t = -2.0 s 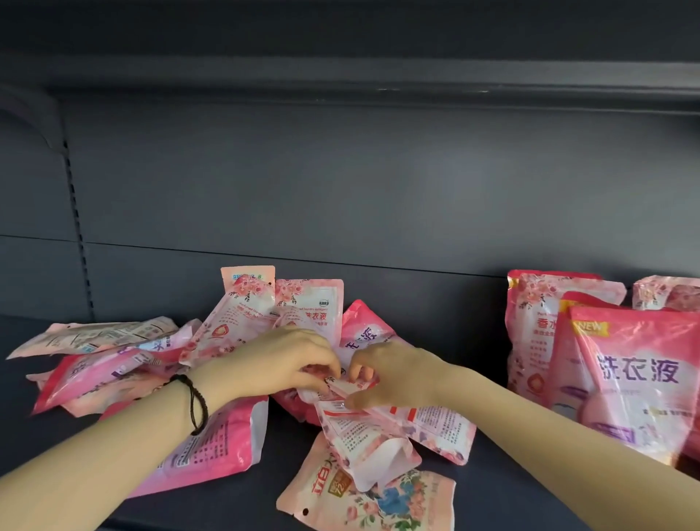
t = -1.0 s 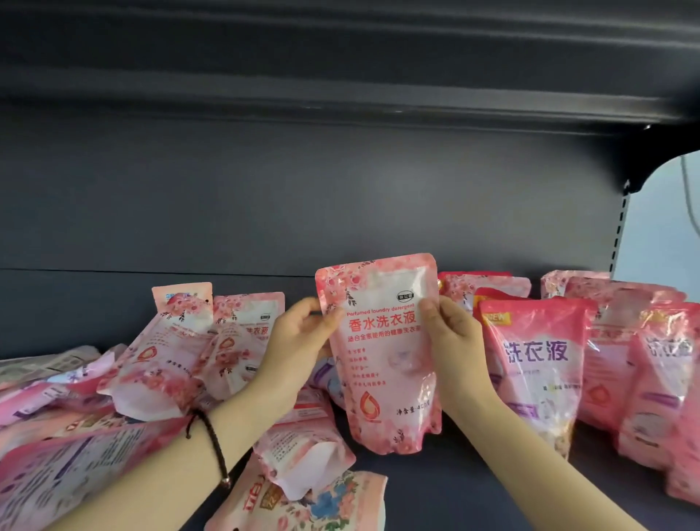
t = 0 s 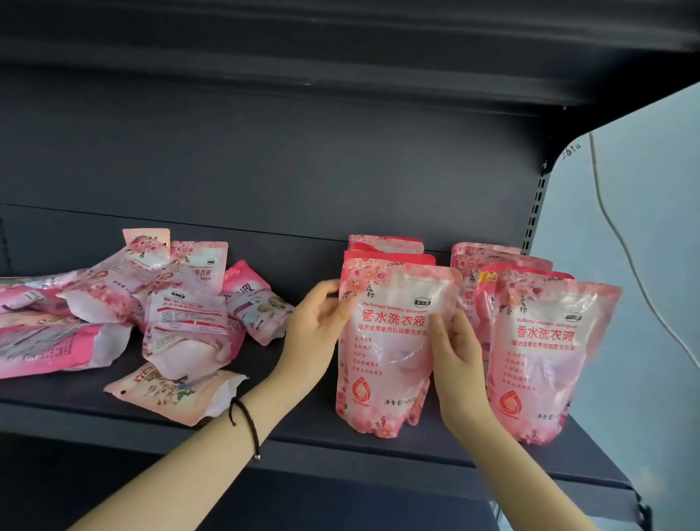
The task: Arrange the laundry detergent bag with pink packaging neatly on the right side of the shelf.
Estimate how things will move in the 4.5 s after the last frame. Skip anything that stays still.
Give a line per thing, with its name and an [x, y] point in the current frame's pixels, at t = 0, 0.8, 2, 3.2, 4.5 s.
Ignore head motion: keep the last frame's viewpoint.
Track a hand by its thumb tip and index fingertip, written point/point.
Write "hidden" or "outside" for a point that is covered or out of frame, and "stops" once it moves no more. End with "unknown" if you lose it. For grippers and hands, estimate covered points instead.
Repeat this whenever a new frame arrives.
pale pink perfumed detergent pouch: [392, 345] [397, 342] [385, 327] stops
hot pink detergent pouch: [257, 303] [257, 303] [257, 303] [271, 271] [237, 232]
left hand: [360, 299]/[359, 283] [378, 398]/[376, 322] [218, 271]/[220, 263] [265, 253]/[272, 254] [198, 277]/[212, 266]
right hand: [430, 317]/[422, 312] [399, 397]/[408, 327] [274, 266]/[278, 265] [315, 263]/[309, 264] [245, 278]/[248, 261]

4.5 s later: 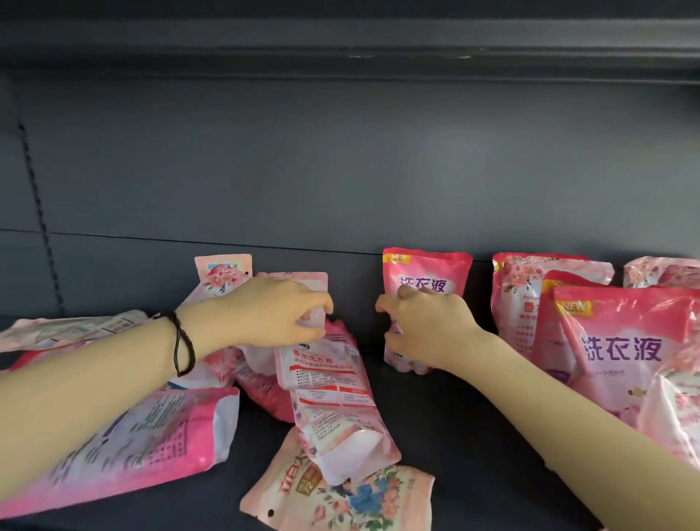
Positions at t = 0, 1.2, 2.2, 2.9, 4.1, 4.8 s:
pale pink perfumed detergent pouch: [331, 405] [361, 336] [426, 329] [419, 265] stops
pale pink perfumed detergent pouch: [293, 301] [293, 301] [293, 301] [293, 301] [292, 327] [292, 300]
left hand: [328, 326]/[336, 307] [301, 339]/[299, 342] [404, 355]/[391, 323] [362, 337]/[364, 315] [275, 277]/[274, 267] [268, 279]/[274, 279]
right hand: [385, 323]/[379, 297] [395, 299]/[396, 319] [438, 350]/[457, 337] [430, 336]/[428, 314] [320, 298]/[315, 305] [324, 260]/[313, 266]

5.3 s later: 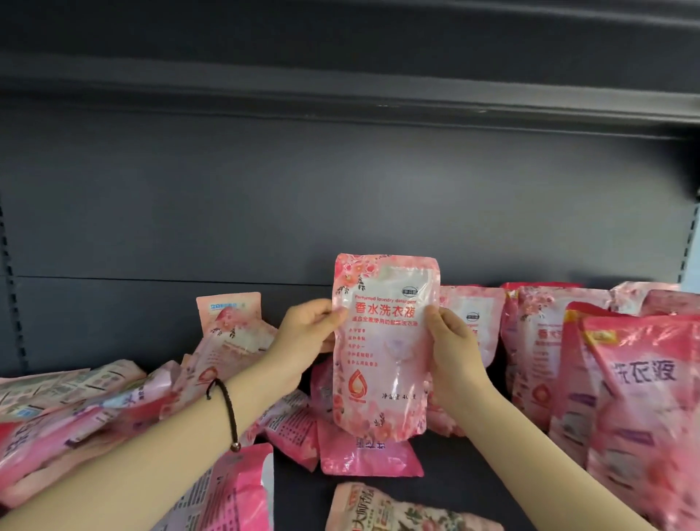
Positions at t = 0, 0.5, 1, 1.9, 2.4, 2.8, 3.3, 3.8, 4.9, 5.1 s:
pale pink perfumed detergent pouch: [383, 345] [480, 383] [491, 383] stops
hot pink detergent pouch: [366, 449] [366, 449] [366, 449] [366, 449] [364, 413] [360, 359] [353, 353] [347, 411] [515, 418] [541, 423]
left hand: [345, 310]/[355, 314] [437, 352]/[446, 352] [404, 380]/[404, 385] [333, 482]/[341, 444] [340, 405]/[336, 410] [342, 305]/[331, 320] [310, 262]/[304, 283] [318, 371]/[290, 304] [478, 438]/[475, 347] [502, 439]/[498, 347]
right hand: [429, 308]/[408, 314] [525, 345]/[508, 348] [519, 364]/[523, 320] [373, 436]/[349, 412] [372, 416]/[366, 406] [379, 375]/[381, 344] [381, 279]/[372, 280] [370, 347]/[365, 296] [524, 437]/[529, 361] [541, 436]/[547, 363]

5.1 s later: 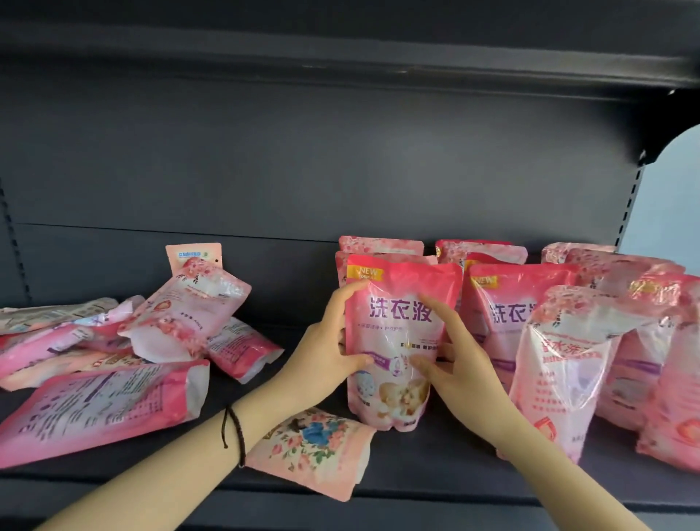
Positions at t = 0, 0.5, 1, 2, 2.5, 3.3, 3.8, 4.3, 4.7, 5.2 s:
hot pink detergent pouch: [396, 342] [396, 322] stops
small peach floral detergent pouch: [310, 447] [310, 447] [310, 447] [312, 362] [399, 387] [413, 377] stops
pale pink perfumed detergent pouch: [186, 310] [186, 310] [186, 310] [186, 310] [186, 310] [186, 310] [186, 310] [186, 310] [183, 314] [183, 261]
left hand: [378, 358]/[373, 282] [310, 380]/[307, 373] [248, 433]/[241, 414] [269, 348]/[274, 341] [373, 359]/[369, 340] [335, 404]/[335, 382] [139, 333]/[152, 325] [162, 287]/[156, 287] [184, 278]/[176, 293] [190, 220]/[192, 230]
right hand: [415, 359]/[418, 298] [404, 348]/[402, 329] [282, 407]/[289, 382] [337, 311]/[325, 322] [447, 348]/[434, 352] [420, 402]/[423, 398] [236, 326]/[238, 311] [243, 299]/[252, 293] [227, 302]/[230, 312] [257, 247]/[239, 242]

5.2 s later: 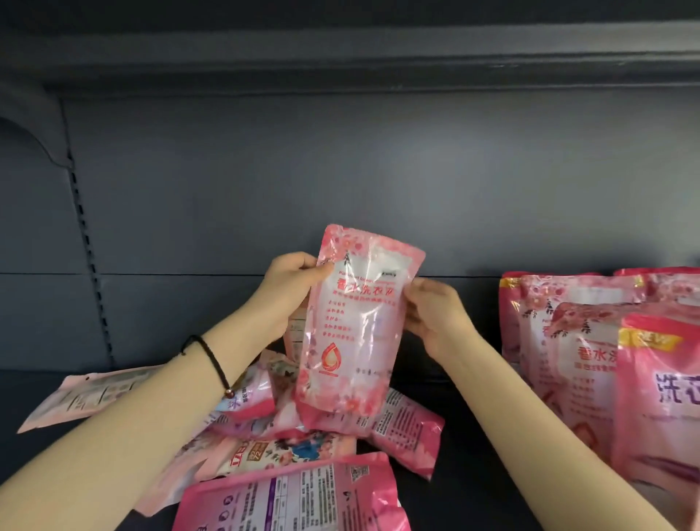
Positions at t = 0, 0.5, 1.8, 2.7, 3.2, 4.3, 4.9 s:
pale pink perfumed detergent pouch: [355, 323] [418, 329] [396, 302] stops
hot pink detergent pouch: [399, 427] [399, 427] [399, 427] [376, 374] [430, 363] [433, 355] [433, 355]
left hand: [331, 263]/[330, 276] [387, 296]/[391, 303] [281, 387]/[282, 381] [361, 330]/[353, 339] [417, 367]/[400, 353] [306, 413]/[297, 404] outside
right hand: [405, 291]/[389, 287] [465, 304]/[451, 308] [312, 423]/[325, 397] [391, 352]/[386, 355] [466, 341]/[459, 348] [378, 379]/[366, 355] outside

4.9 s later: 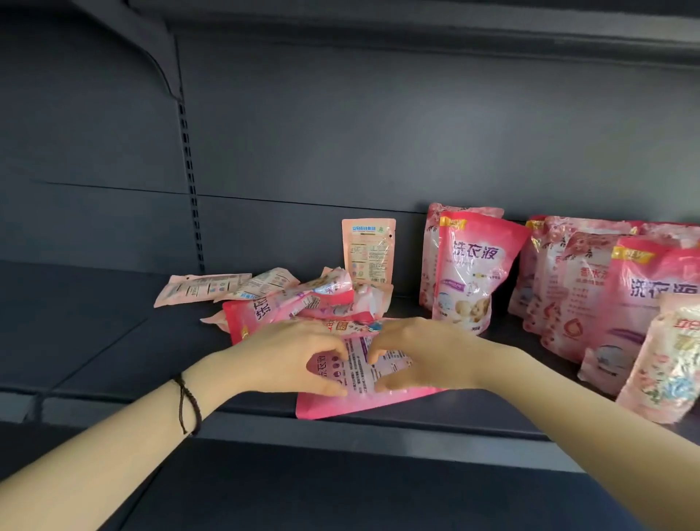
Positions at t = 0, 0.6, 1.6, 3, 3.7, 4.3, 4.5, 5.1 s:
hot pink detergent pouch: [361, 374] [385, 346] [481, 289] [488, 289] stops
hot pink detergent pouch: [287, 303] [287, 303] [287, 303] [287, 303] [272, 293] [286, 270] [267, 268] [330, 275]
left hand: [348, 390]/[350, 358] [283, 315]/[307, 303] [471, 258]/[462, 255] [279, 287]/[280, 279] [251, 272]/[256, 278] [247, 234]/[245, 277] [267, 253]/[260, 260] [334, 229]/[339, 233]
right hand: [375, 383]/[366, 361] [406, 323]/[393, 321] [510, 259]/[500, 259] [337, 274]/[328, 265] [277, 272]/[284, 273] [298, 242]/[305, 252] [269, 275]/[280, 281] [372, 247]/[358, 256]

